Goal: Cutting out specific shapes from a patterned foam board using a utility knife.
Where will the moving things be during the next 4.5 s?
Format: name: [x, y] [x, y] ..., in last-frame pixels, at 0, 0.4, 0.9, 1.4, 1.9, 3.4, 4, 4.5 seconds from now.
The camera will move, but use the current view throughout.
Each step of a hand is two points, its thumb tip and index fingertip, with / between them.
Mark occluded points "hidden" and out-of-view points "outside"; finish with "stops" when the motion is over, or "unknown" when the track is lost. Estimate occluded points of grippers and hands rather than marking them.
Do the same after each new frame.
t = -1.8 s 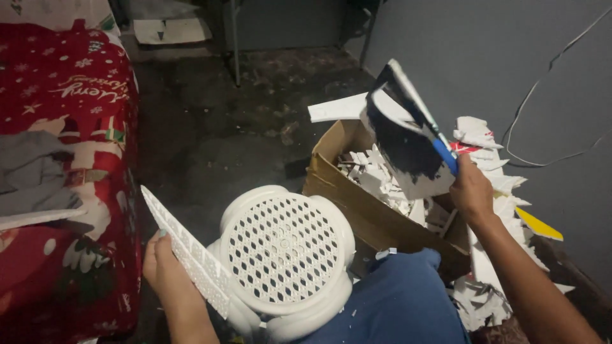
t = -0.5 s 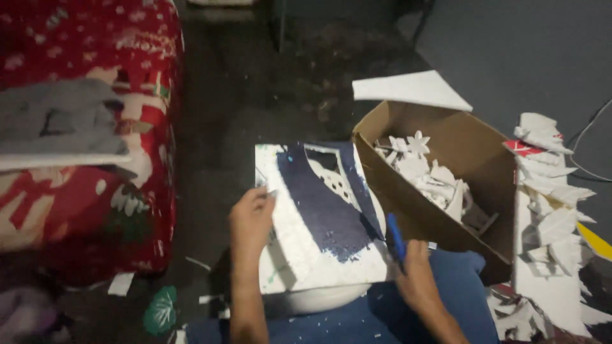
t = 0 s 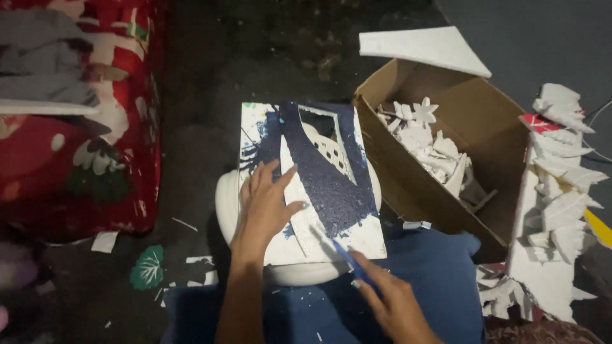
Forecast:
blue utility knife: [350, 260] [323, 263] [320, 261] [325, 259] [328, 261] [327, 247] [328, 250] [340, 258]
left hand: [301, 207]/[293, 169] [303, 215]/[303, 172] [305, 224]/[307, 175] [305, 224]/[308, 175] [304, 224]/[306, 174] [302, 216]/[306, 174] stops
right hand: [361, 288]/[355, 256] [351, 290]/[336, 262] [346, 283]/[330, 261] [356, 285]/[337, 256] [358, 282]/[340, 257] [352, 258]/[337, 243] [351, 259]/[339, 245] [363, 267]/[350, 254]

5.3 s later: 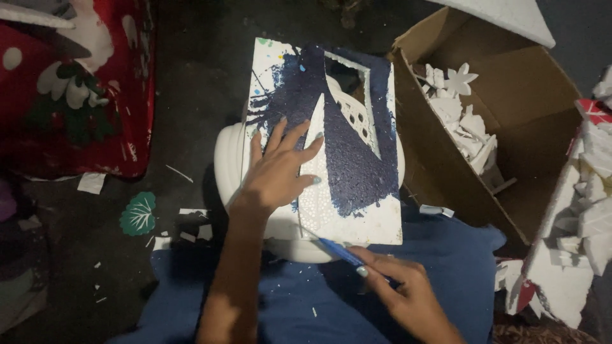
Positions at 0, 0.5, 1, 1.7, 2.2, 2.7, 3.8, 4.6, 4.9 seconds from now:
blue utility knife: [339, 251] [337, 221] [327, 231] [324, 225] [335, 227] [339, 229] [349, 221] stops
left hand: [309, 180]/[317, 141] [307, 167]/[321, 146] [306, 168]/[320, 147] [307, 173]/[320, 148] [306, 183]/[320, 147] [303, 183]/[319, 146] [306, 176]/[318, 149] stops
right hand: [367, 274]/[354, 261] [362, 267]/[349, 233] [352, 270]/[341, 237] [353, 258]/[337, 229] [366, 263]/[350, 232] [372, 263]/[356, 233] [379, 241]/[364, 221] [374, 238]/[362, 220] [380, 238]/[366, 219]

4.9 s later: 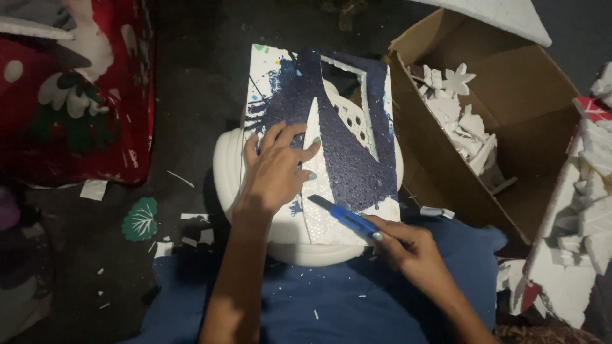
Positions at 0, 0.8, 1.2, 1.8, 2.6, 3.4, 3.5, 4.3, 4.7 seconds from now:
blue utility knife: [351, 220] [352, 224] [343, 221] [337, 228] [344, 244] [363, 215] [346, 211] [319, 208] [318, 212]
left hand: [304, 177]/[317, 150] [305, 176]/[317, 149] [304, 175]/[318, 148] [308, 176]/[321, 148] [309, 178]/[321, 151] [291, 169]/[300, 142] [283, 196]/[279, 166] [310, 223]/[310, 210] [307, 221]/[307, 213]
right hand: [380, 238]/[366, 219] [380, 241]/[366, 222] [366, 239]/[355, 219] [365, 273]/[354, 240] [371, 290]/[359, 254] [378, 256]/[376, 220] [363, 252]/[356, 214] [339, 254]/[330, 216] [343, 269]/[326, 223]

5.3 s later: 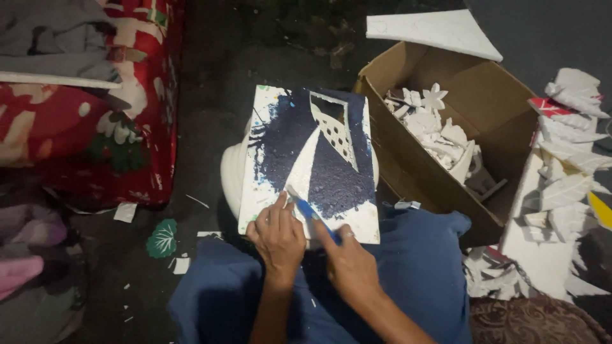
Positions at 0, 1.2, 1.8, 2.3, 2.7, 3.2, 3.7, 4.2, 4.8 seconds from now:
blue utility knife: [309, 212] [315, 201] [317, 205] [318, 212] [318, 210] [317, 192] [348, 194] [327, 191] [308, 192]
left hand: [289, 215]/[291, 205] [289, 213]/[291, 202] [290, 214]/[291, 202] [288, 217]/[291, 205] [289, 217]/[291, 206] [293, 217]/[291, 203] [295, 210]/[290, 201] [283, 196]/[281, 181] [291, 198]/[289, 180]
right hand: [335, 256]/[317, 221] [331, 225]/[323, 203] [339, 232]/[328, 205] [342, 241]/[329, 210] [337, 243]/[330, 212] [343, 231]/[326, 198] [380, 235]/[362, 205] [348, 227]/[338, 196] [333, 243]/[315, 203]

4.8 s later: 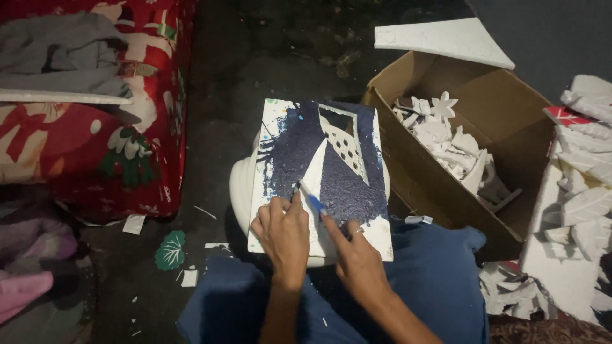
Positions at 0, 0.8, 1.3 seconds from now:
blue utility knife: [318, 205] [318, 209] [327, 217]
right hand: [344, 257]/[325, 216] [348, 267]/[325, 221] [357, 264]/[336, 229]

